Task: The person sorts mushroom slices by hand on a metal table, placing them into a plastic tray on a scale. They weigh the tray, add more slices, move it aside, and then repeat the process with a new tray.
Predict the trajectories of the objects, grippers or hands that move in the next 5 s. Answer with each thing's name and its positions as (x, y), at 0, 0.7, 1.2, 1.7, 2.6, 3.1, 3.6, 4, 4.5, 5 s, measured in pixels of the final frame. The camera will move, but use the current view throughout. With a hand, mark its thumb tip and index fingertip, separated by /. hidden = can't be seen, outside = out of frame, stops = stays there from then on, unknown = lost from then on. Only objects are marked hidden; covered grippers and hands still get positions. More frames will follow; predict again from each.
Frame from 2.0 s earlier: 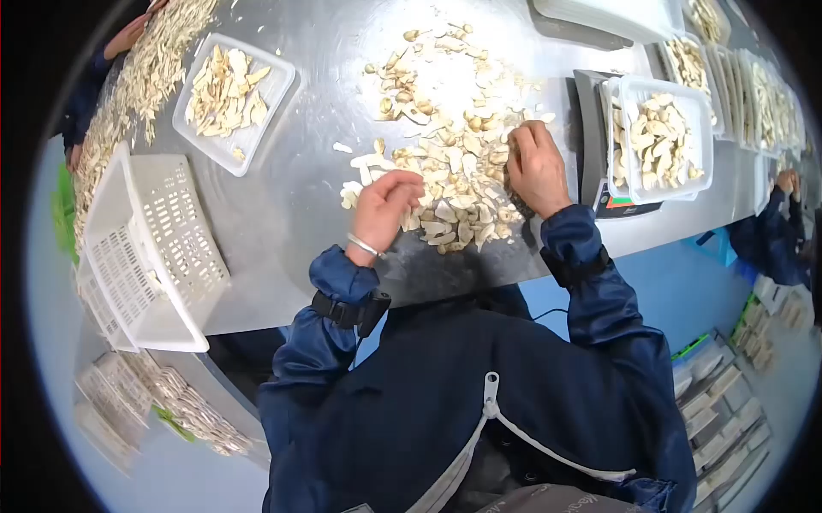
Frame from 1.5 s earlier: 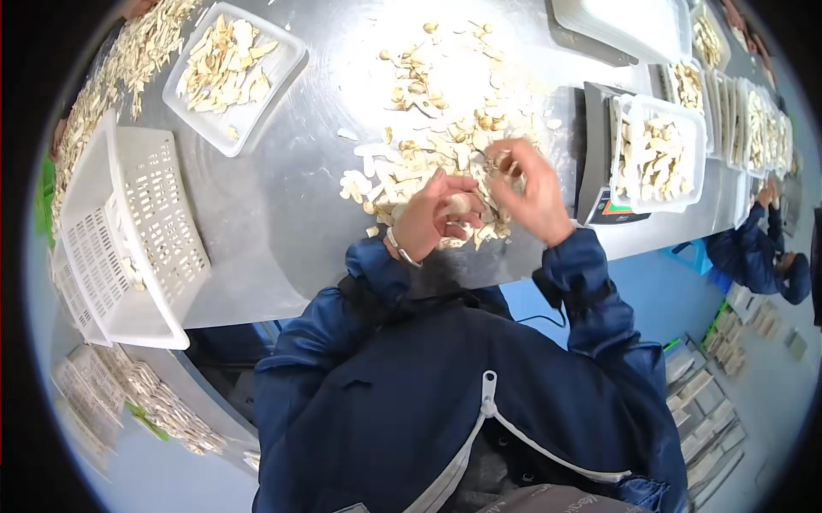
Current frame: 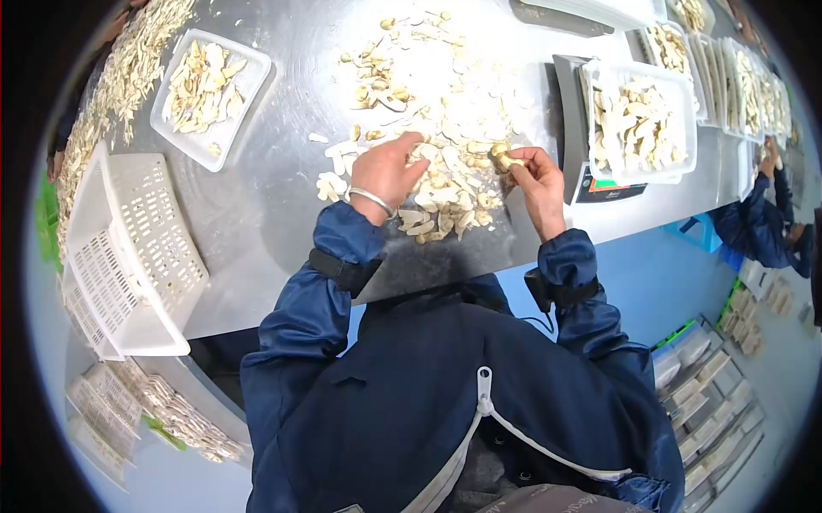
handful of mushroom slices: hidden (407, 200) (399, 226) (384, 235) (373, 243) (372, 239) (367, 221) stops
left hand: (425, 160)/(417, 145) (400, 165)/(425, 176) (395, 196)/(416, 202) (382, 205)/(400, 220) (374, 221)/(389, 222) (369, 213)/(389, 224) (344, 188)/(377, 204) (354, 188)/(383, 203) (365, 192)/(390, 206) (368, 194)/(390, 198)
right hand: (513, 166)/(510, 156) (462, 174)/(464, 157) (455, 150)/(463, 148) (429, 145)/(433, 139) (426, 152)/(426, 144) (425, 154)/(426, 144) (417, 110)/(410, 101) (434, 117)/(439, 115) (435, 114)/(443, 105) (443, 122)/(440, 110)

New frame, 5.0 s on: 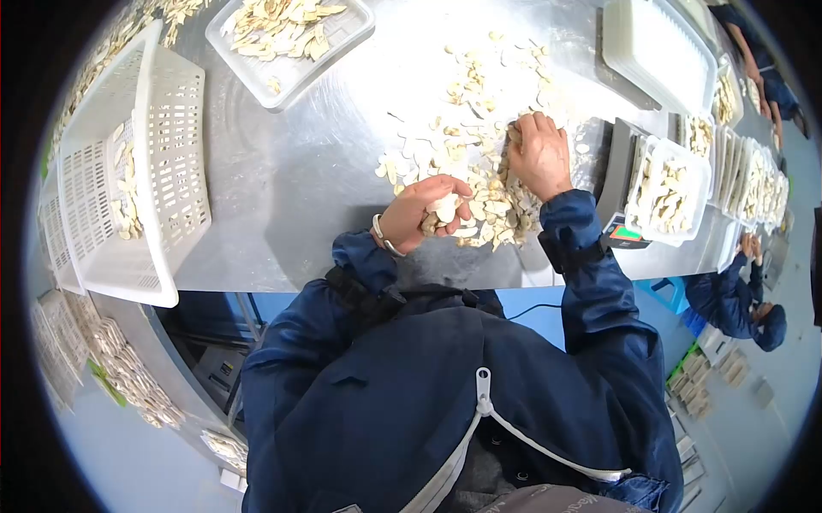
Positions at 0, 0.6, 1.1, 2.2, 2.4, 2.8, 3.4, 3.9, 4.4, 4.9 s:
handful of mushroom slices: (442, 213) (446, 211) (620, 172) hidden hidden hidden hidden hidden hidden hidden
left hand: (449, 185)/(467, 196) (453, 180)/(469, 190) (636, 142)/(640, 153) (539, 70)/(540, 63) (547, 78)/(553, 70) (545, 86)/(546, 80) (542, 45)/(546, 37) (541, 56)/(545, 48) (547, 58)/(543, 52) (511, 37)/(507, 33)
right hand: (520, 143)/(522, 131) (515, 140)/(516, 134) (555, 244)/(559, 240) (559, 222)/(569, 205) stops

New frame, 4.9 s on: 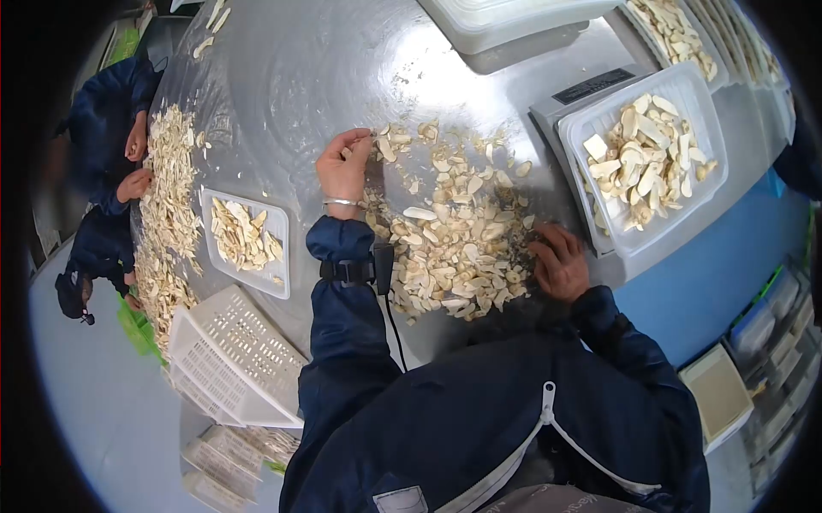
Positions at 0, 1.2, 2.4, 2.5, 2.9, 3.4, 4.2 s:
handful of mushroom slices: hidden (355, 165) (375, 151) (377, 153) (378, 163) (371, 151) hidden
left hand: (366, 137)/(365, 131) (369, 157)/(356, 156) (390, 147)/(376, 150) (393, 148)/(381, 147) (394, 158)/(384, 159) (391, 144)/(391, 143) (421, 156)/(415, 146)

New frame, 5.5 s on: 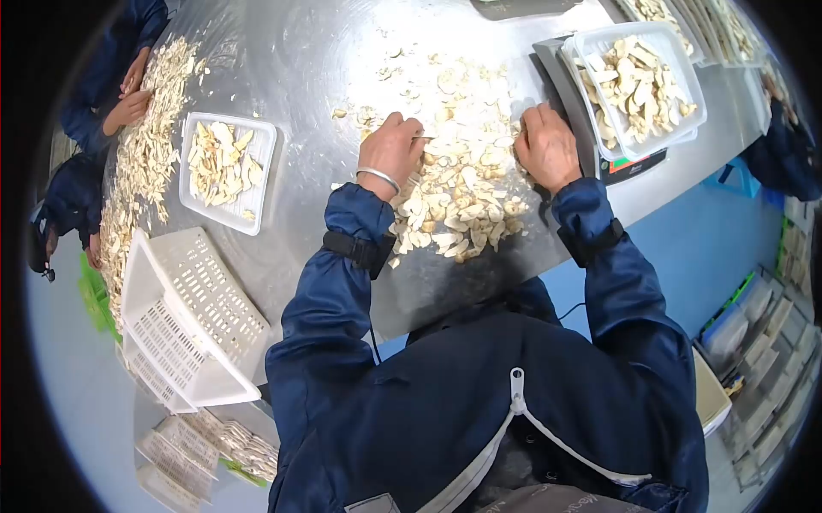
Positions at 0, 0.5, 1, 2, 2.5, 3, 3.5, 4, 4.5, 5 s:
handful of mushroom slices: hidden (407, 196) (455, 235) (475, 248) (478, 248) (470, 263) (472, 268) (458, 268) (454, 256) (443, 263)
left hand: (422, 140)/(417, 135) (412, 178)/(430, 177) (456, 202)/(474, 227) (467, 217)/(491, 233) (463, 215)/(491, 219) (445, 232)/(479, 248) (461, 239)/(484, 254) (446, 241)/(468, 247) (436, 225)/(460, 230) (430, 235)/(452, 242)
right hand: (526, 131)/(531, 125) (526, 123)/(531, 119) (525, 143)/(526, 138) (512, 147)/(513, 139) (512, 221)/(507, 215) (502, 185)/(493, 177) (510, 183)/(510, 179) (479, 152)/(478, 146) (471, 162)/(462, 152) (473, 159)/(467, 148)

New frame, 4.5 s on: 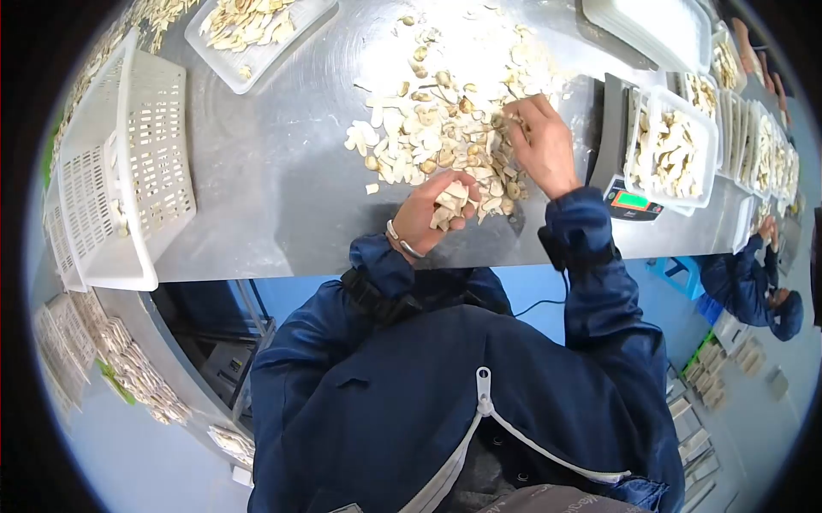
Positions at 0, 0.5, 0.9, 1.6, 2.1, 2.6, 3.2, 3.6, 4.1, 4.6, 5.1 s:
handful of mushroom slices: (451, 205) (438, 207) (438, 207) (440, 208) (426, 198) (420, 200) (428, 199) (420, 200) (416, 184) (402, 187) (429, 192)
left hand: (448, 166)/(470, 182) (438, 172)/(457, 190) (441, 174)/(457, 190) (441, 174)/(457, 191) (418, 160)/(443, 178) (415, 163)/(435, 183) (425, 166)/(445, 183) (416, 166)/(437, 182) (401, 150)/(429, 159) (395, 155)/(414, 170) (423, 158)/(448, 164)
right hand: (515, 126)/(513, 113) (510, 127)/(512, 115) (509, 132)/(509, 121) (510, 136)/(505, 119) (496, 104)/(492, 92) (513, 85)/(509, 69) (505, 78)/(511, 73) (487, 77)/(496, 68) (473, 93)/(469, 85) (502, 93)/(505, 87) (504, 98)/(513, 90)

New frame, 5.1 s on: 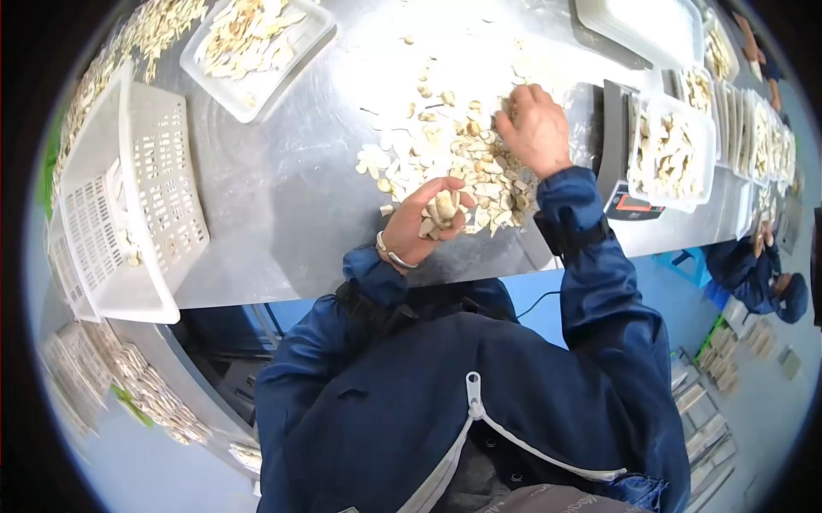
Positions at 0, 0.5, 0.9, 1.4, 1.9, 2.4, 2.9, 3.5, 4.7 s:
handful of mushroom slices: (442, 212) (438, 208) (448, 185) (658, 146) (720, 182) hidden hidden hidden hidden
left hand: (435, 180)/(459, 184) (438, 178)/(462, 180) (444, 148)/(476, 153) (667, 109)/(677, 113) (738, 144)/(727, 131) (411, 166)/(416, 162) (378, 193)/(372, 173) (423, 174)/(421, 164) (451, 164)/(448, 158)
right hand: (507, 114)/(516, 106) (507, 124)/(511, 111) (511, 133)/(506, 121) (707, 220)/(713, 205) (728, 207)/(735, 192) (582, 249)/(579, 237) (501, 186)/(493, 165) (524, 155)/(523, 149) (498, 99)/(495, 96)

